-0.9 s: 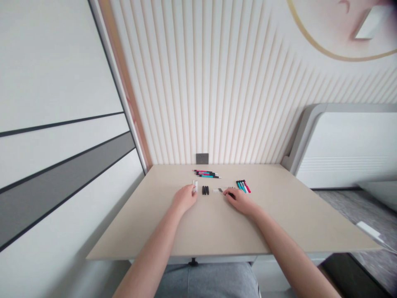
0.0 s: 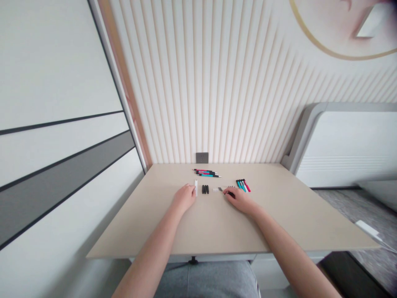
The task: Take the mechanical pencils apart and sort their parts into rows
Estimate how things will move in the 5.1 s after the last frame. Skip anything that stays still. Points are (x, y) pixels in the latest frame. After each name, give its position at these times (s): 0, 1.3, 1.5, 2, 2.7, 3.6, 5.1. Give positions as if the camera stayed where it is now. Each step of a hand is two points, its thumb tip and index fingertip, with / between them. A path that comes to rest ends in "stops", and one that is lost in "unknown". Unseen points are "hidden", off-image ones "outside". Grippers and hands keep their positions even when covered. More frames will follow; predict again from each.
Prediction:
black pencil grip: (231, 195) (228, 197) (227, 197) (229, 191) (229, 190) (215, 193) (201, 190)
left hand: (194, 191)/(196, 192) (200, 194)/(200, 190) (200, 194)/(200, 191) (201, 194)/(200, 191) (200, 195)/(200, 190) (215, 199)/(217, 190) (198, 191)/(201, 189)
right hand: (227, 195)/(223, 194) (225, 198)/(221, 198) (223, 197)/(222, 199) (228, 190)/(228, 194) (225, 189)/(222, 186) (219, 194)/(216, 190) (219, 193)/(217, 197)

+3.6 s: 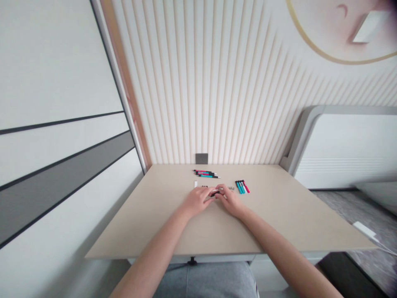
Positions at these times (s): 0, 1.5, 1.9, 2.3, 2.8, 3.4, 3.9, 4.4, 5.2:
black pencil grip: (215, 194) (200, 190) stops
turquoise mechanical pencil barrel: (205, 176) (205, 176) (205, 176) (205, 175) (208, 186) (209, 184) (209, 184) (209, 185) (206, 183)
small silver pencil tip: hidden hidden hidden hidden hidden hidden hidden (223, 186) (232, 177)
left hand: (214, 199)/(216, 190) (198, 192)/(201, 190) (197, 192)/(200, 193) (196, 190)/(198, 184) (199, 186)/(200, 185) stops
right hand: (218, 195)/(216, 190) (218, 194)/(216, 197) (221, 177)/(219, 178) (220, 177)/(220, 178) (222, 187)/(220, 187) (225, 184)/(223, 191) (225, 184)/(222, 186) (224, 185)/(221, 185) (234, 180)/(230, 178)

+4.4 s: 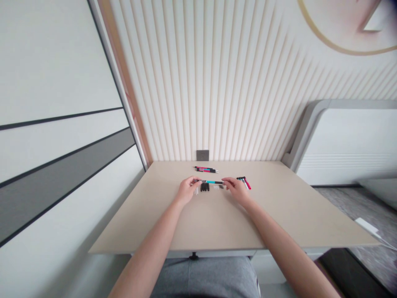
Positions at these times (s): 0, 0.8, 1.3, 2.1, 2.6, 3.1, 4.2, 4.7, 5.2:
small silver pencil tip: (225, 183) (233, 173) (238, 181) hidden hidden hidden hidden hidden hidden
right hand: (225, 182)/(222, 182) (235, 176)/(232, 175) (240, 183)/(237, 181) (230, 185)/(229, 180) (225, 188)/(222, 192) (221, 187)/(222, 190) (218, 188)/(218, 189) (217, 187)/(217, 185) (217, 186)/(215, 185)

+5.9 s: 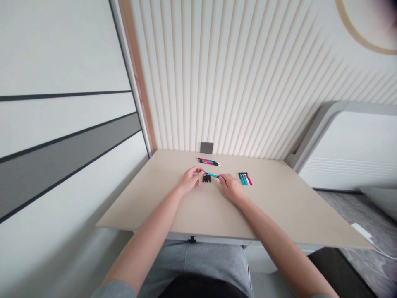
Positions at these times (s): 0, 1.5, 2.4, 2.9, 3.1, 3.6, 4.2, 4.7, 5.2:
turquoise mechanical pencil barrel: (212, 175) (203, 166) (204, 170) (193, 162) (199, 165) (200, 168) (200, 168) (209, 168) (222, 162)
black pencil grip: (220, 178) (218, 192) stops
left hand: (204, 173)/(204, 172) (196, 166)/(195, 166) (200, 167)/(200, 167) (190, 167)/(193, 166) (193, 169)/(196, 167) (195, 169)/(197, 169) (196, 170)/(199, 169) (204, 172)/(206, 172) (214, 186)/(218, 181)
right hand: (220, 179)/(217, 178) (216, 192)/(213, 192) (215, 187)/(213, 189) (225, 186)/(223, 187) (226, 189)/(223, 191) (228, 193)/(226, 194) (216, 180)/(214, 180) (211, 173)/(209, 177) (221, 165)/(220, 168)

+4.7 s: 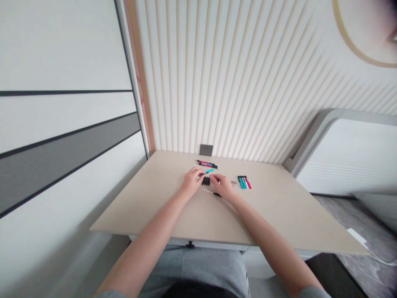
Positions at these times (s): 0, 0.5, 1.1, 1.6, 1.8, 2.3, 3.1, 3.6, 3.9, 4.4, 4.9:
turquoise mechanical pencil barrel: (210, 171) (223, 165) (254, 180) (253, 183) stops
black pencil grip: (217, 195) (217, 195) (219, 194) (219, 193) (219, 194) (219, 193) (216, 185) (216, 187) (217, 187) (223, 187) (221, 189)
thin white pencil inner tube: (208, 191) hidden hidden hidden hidden hidden (209, 185) (210, 184) (211, 185) (199, 170) (196, 177)
left hand: (204, 175)/(206, 175) (214, 190)/(218, 184) (213, 193)/(214, 195) (214, 193)/(215, 195) (214, 193)/(214, 195) (213, 193)/(214, 195) (210, 184)/(211, 186) (209, 184)/(209, 185) (207, 183)/(207, 185) (194, 172)/(196, 174) (194, 177)/(193, 178)
right hand: (211, 177)/(209, 180) (222, 168)/(220, 171) (254, 181)/(252, 177) (256, 183)/(249, 181) (256, 183)/(251, 181) (253, 181)/(252, 181) (216, 187)/(214, 183) (215, 187)/(212, 187) (214, 186)/(213, 188) (219, 185)/(216, 187) (217, 188)/(215, 191)

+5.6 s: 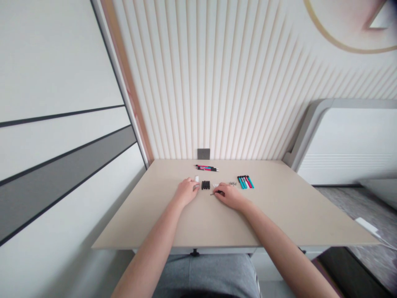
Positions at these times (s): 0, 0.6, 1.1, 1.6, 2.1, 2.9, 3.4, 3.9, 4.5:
black pencil grip: (220, 193) (219, 193) (217, 190) (215, 198) (217, 198) (214, 195) (198, 180) (201, 185) (199, 184)
left hand: (198, 187)/(200, 185) (205, 187)/(207, 185) (209, 190)/(210, 191) (210, 190)/(210, 192) (213, 198)/(216, 197) (211, 195)/(213, 196) (198, 182)/(200, 179) (201, 187)/(202, 186) (201, 189)/(202, 184)
right hand: (217, 194)/(213, 195) (214, 194)/(212, 196) (213, 191)/(211, 192) (213, 192)/(210, 192) (231, 179)/(229, 180) (232, 181)/(232, 182) (227, 184)/(228, 187) (226, 185)/(225, 187) (225, 184)/(224, 187)

